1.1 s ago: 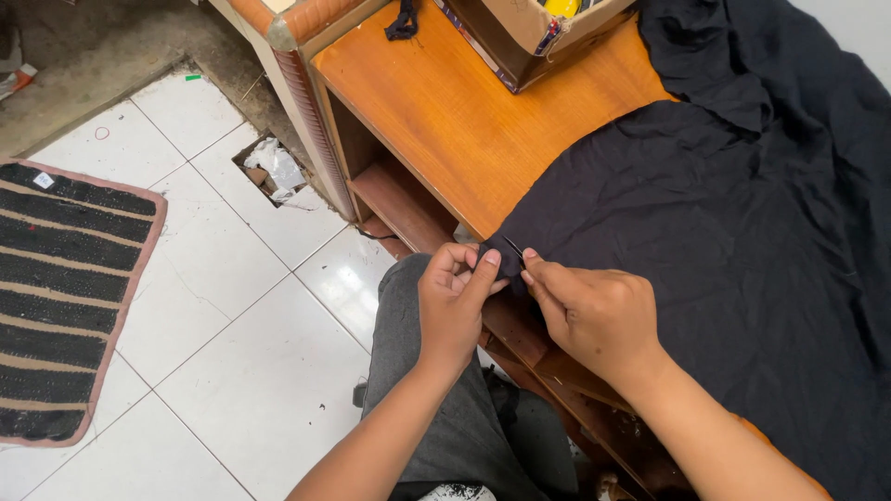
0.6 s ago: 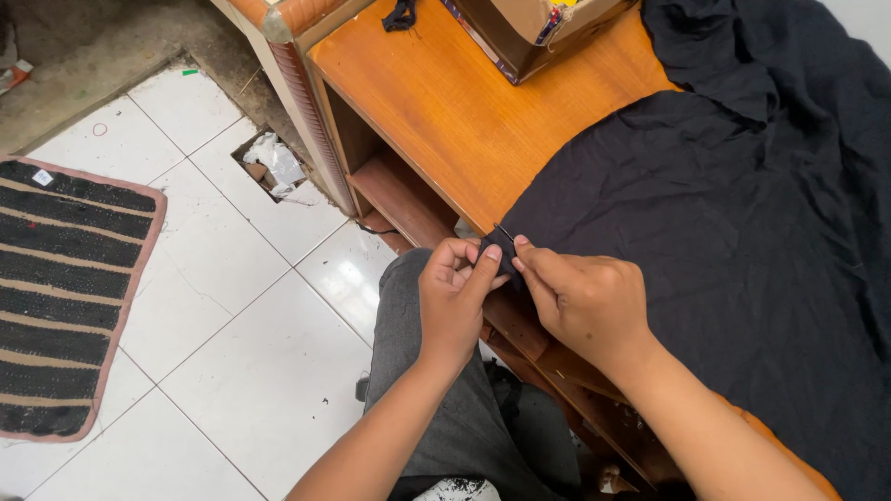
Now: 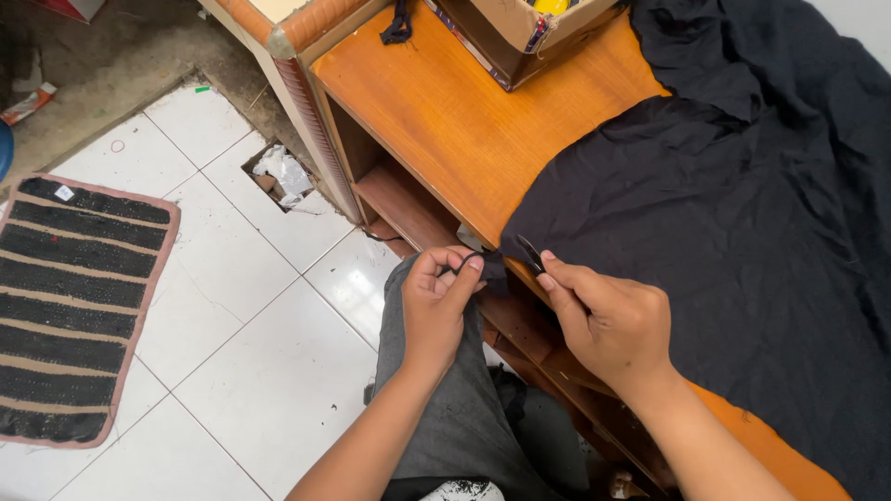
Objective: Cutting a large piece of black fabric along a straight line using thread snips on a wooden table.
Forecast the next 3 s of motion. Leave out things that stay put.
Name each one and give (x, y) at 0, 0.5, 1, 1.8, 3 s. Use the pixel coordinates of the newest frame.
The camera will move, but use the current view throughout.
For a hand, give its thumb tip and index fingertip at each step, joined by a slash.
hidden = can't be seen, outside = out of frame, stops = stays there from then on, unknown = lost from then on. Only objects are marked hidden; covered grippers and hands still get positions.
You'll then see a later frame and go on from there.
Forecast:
black thread snips: (533, 257) (510, 268) (605, 232) (595, 281) (578, 282)
large black fabric: (738, 220) (744, 227) (757, 221) (832, 228) (813, 211)
left hand: (476, 257)/(462, 269) (468, 265)/(452, 275) (467, 251)/(449, 264) (539, 249)/(534, 252) (534, 296)/(518, 306)
right hand: (551, 274)/(544, 275) (529, 288)/(523, 285) (621, 226)/(612, 211) (619, 296)/(605, 286) (595, 301)/(587, 290)

